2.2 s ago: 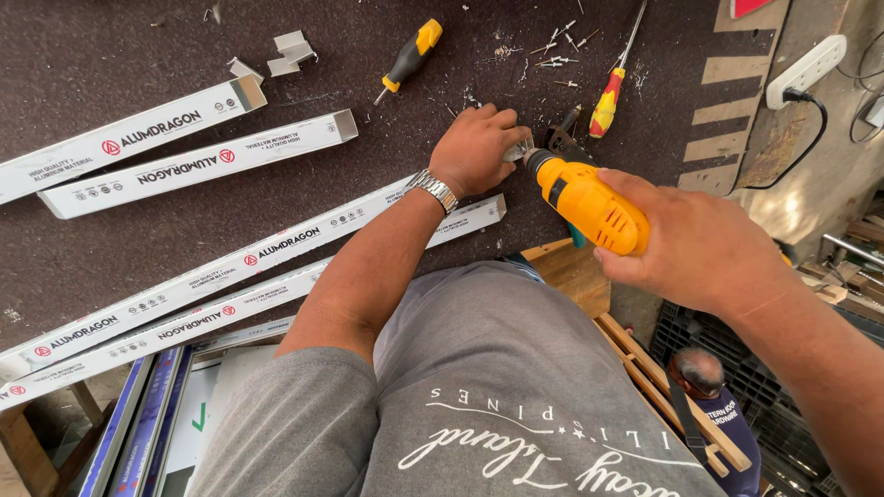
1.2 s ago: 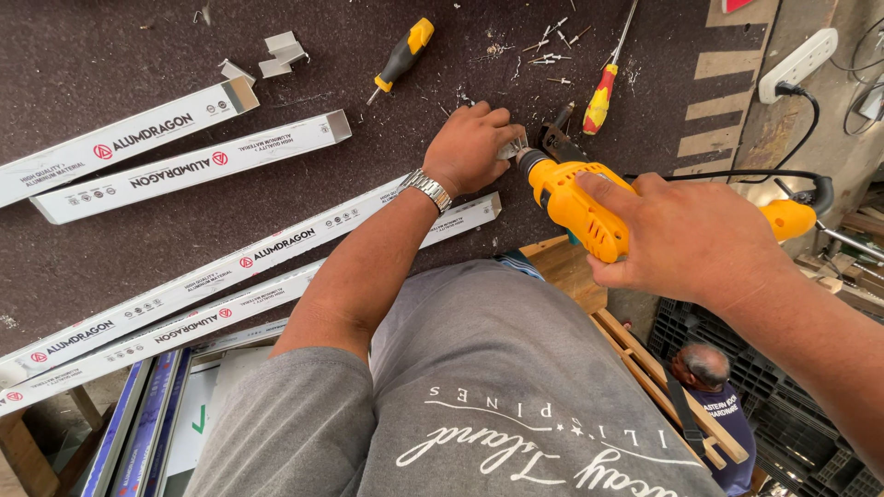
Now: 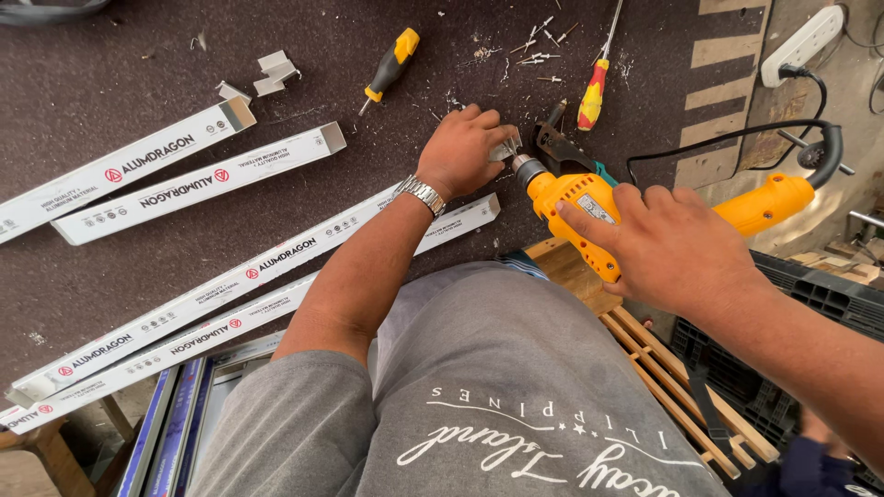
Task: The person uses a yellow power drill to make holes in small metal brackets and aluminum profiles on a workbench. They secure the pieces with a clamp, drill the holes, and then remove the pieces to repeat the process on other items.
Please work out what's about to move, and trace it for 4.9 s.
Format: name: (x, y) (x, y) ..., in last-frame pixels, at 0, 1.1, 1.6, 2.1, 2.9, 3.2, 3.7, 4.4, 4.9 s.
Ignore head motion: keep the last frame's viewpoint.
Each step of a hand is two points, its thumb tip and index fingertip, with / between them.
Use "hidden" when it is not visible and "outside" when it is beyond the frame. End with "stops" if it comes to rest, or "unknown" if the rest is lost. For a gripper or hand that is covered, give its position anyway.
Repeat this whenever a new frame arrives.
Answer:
yellow power drill: (591, 218) (585, 208) (573, 197) (574, 213) (544, 225) (583, 183) (579, 212) (687, 143) (674, 131)
long white aluminum profile: (256, 271) (252, 267) (281, 222) (267, 251) (259, 261) (263, 260) (267, 250) (311, 244) (322, 245)
left hand: (500, 165)/(514, 130) (490, 167)/(507, 131) (498, 147)/(513, 113) (501, 157)/(518, 124) (494, 164)/(513, 130) (500, 164)/(517, 131) (499, 162)/(519, 129) (514, 140)/(515, 107) (549, 78)/(548, 71)
right hand: (614, 292)/(561, 207) (614, 278)/(552, 204) (607, 254)/(564, 188) (585, 273)/(583, 181) (549, 283)/(562, 198) (595, 224)/(592, 156) (597, 257)/(601, 191) (669, 189)/(743, 132) (597, 194)/(623, 143)

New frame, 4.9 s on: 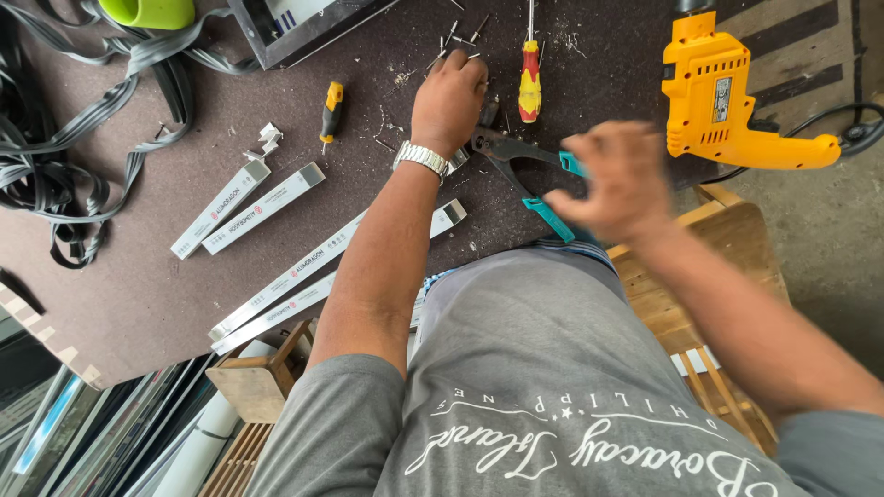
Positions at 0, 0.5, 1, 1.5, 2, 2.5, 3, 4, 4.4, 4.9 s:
teal-handled rivet gun: (530, 163) (605, 135) (572, 154) (542, 208) (541, 213) (502, 212) (467, 214) (456, 204) (453, 203) (444, 196)
long white aluminum profile: (325, 253) (325, 253) (325, 253) (325, 253) (325, 253) (325, 253) (299, 254) (291, 260) stops
small silver rivet: hidden hidden (431, 183) (451, 175) (464, 193) (433, 189) hidden hidden hidden hidden
left hand: (482, 84)/(480, 77) (411, 170)/(414, 163) (412, 175)/(423, 163) (422, 174)/(431, 170) (437, 191)/(442, 190) (420, 186)/(427, 187) (410, 189)/(398, 163) (413, 192)/(407, 153) (423, 181)/(437, 152) (420, 180)/(431, 161)
right hand: (558, 202)/(580, 143) (589, 174)/(588, 136) (580, 183)/(588, 157) (544, 237)/(550, 220) (537, 243)/(543, 231) (486, 249)/(488, 215) (446, 229)/(460, 223) (431, 213)/(452, 206) (432, 215)/(454, 207) (429, 213)/(449, 200)

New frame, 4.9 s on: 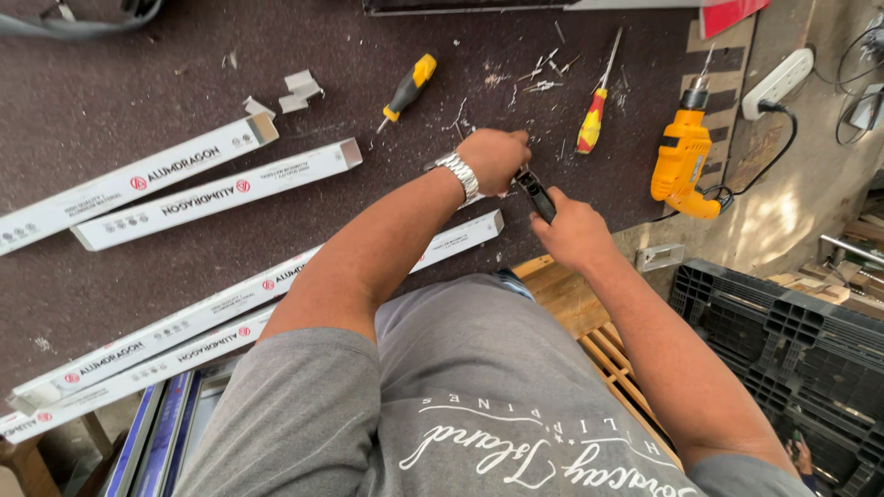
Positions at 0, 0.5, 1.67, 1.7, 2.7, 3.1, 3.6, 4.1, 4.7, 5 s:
teal-handled rivet gun: (541, 202) (536, 206) (539, 206) (537, 203) (539, 202) (548, 205) (541, 203) (561, 212) (546, 225) (540, 222)
long white aluminum profile: (276, 280) (267, 280) (257, 297) (252, 297) (267, 295) (271, 294) (270, 294) (276, 287) (282, 293) (291, 294)
right hand: (532, 216)/(548, 205) (530, 216)/(545, 197) (531, 216)/(540, 208) (531, 214)/(540, 208) (531, 213)/(545, 212) (538, 222)/(558, 213) (533, 219)/(550, 210) (551, 228)/(560, 200) (550, 259)/(546, 221) (537, 246)/(542, 242)

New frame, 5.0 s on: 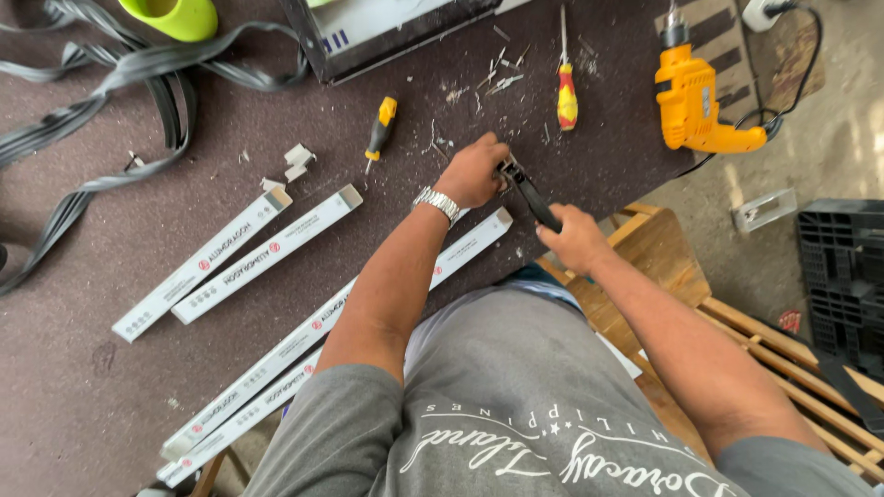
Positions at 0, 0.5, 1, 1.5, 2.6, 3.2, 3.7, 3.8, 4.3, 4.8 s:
teal-handled rivet gun: (539, 207) (537, 206) (544, 225) (542, 218) (628, 151) (619, 163) (603, 184) (598, 188) (573, 194) (580, 174)
long white aluminum profile: (320, 322) (321, 325) (340, 317) (339, 317) (382, 291) (204, 310) (211, 398) (208, 417) (251, 385) (232, 379)
left hand: (501, 185)/(503, 164) (503, 194)/(503, 171) (505, 189)/(509, 167) (508, 191)/(512, 168) (460, 255)/(446, 228) (160, 347)/outside outside outside (214, 465)/(216, 454) (189, 440)/(187, 436)
right hand: (542, 230)/(548, 226) (538, 228)/(548, 234) (554, 263)/(548, 240) (543, 256)/(548, 253) (629, 200)/(653, 134) (630, 182)/(623, 144) (615, 195)/(607, 163) (613, 197)/(604, 165) (599, 200)/(596, 173) (556, 242)/(543, 220)

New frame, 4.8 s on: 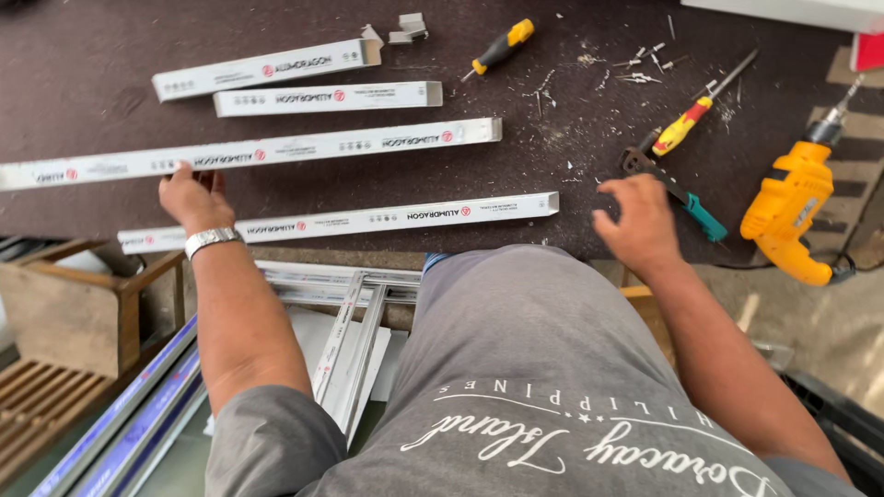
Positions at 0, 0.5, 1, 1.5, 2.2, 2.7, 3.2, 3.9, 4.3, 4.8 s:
long white aluminum profile: (242, 153) (262, 154) (270, 147) stops
long white aluminum profile: (345, 222) (375, 199) (389, 193) stops
small metal angle bracket: (412, 23) (412, 23) (412, 23) outside (520, 127) (595, 188) (632, 191) (636, 206) (638, 201) (638, 192)
left hand: (179, 162)/(179, 159) (195, 160)/(191, 165) (396, 93)/(390, 72) outside (534, 122)/(536, 124) (657, 198)/(650, 198) (715, 203)/(712, 200) (745, 213)/(736, 206) (746, 209)/(734, 203) (746, 197)/(734, 195)
right hand: (599, 217)/(605, 189) (570, 182)/(568, 154) (598, 208)/(614, 180) (575, 271)/(583, 255) (561, 160)/(576, 128) (697, 206)/(704, 191) (776, 193)/(784, 192) (764, 215)/(774, 205) (769, 214)/(769, 207) (768, 209)/(780, 199)

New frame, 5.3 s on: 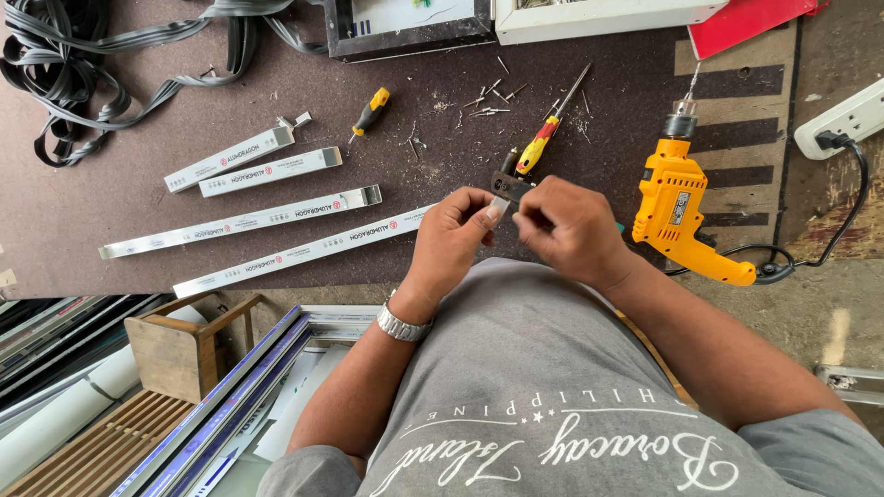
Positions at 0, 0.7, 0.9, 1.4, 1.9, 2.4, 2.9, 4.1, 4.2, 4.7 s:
yellow power drill: (673, 204) (673, 204) (673, 204) (694, 196) (708, 196) (602, 193) (572, 175) (549, 148) (551, 144) (547, 153)
small metal angle bracket: (497, 207) (510, 207) (523, 223) (493, 136) (492, 134) (498, 141) (497, 139) (501, 138) stops
left hand: (495, 209)/(499, 209) (508, 223)/(509, 190) (514, 235)/(523, 209) (492, 141)/(485, 130) (488, 153)/(491, 119) (496, 149)/(493, 126) (494, 147)/(494, 125) (498, 148)/(499, 122) stops
right hand: (516, 219)/(525, 213) (517, 228)/(518, 195) (532, 225)/(519, 212) (656, 235)/(711, 161) (675, 252)/(735, 170) (575, 246)/(588, 159) (535, 218)/(542, 138) (514, 189)/(515, 111) (517, 185)/(515, 108) (522, 194)/(509, 111)

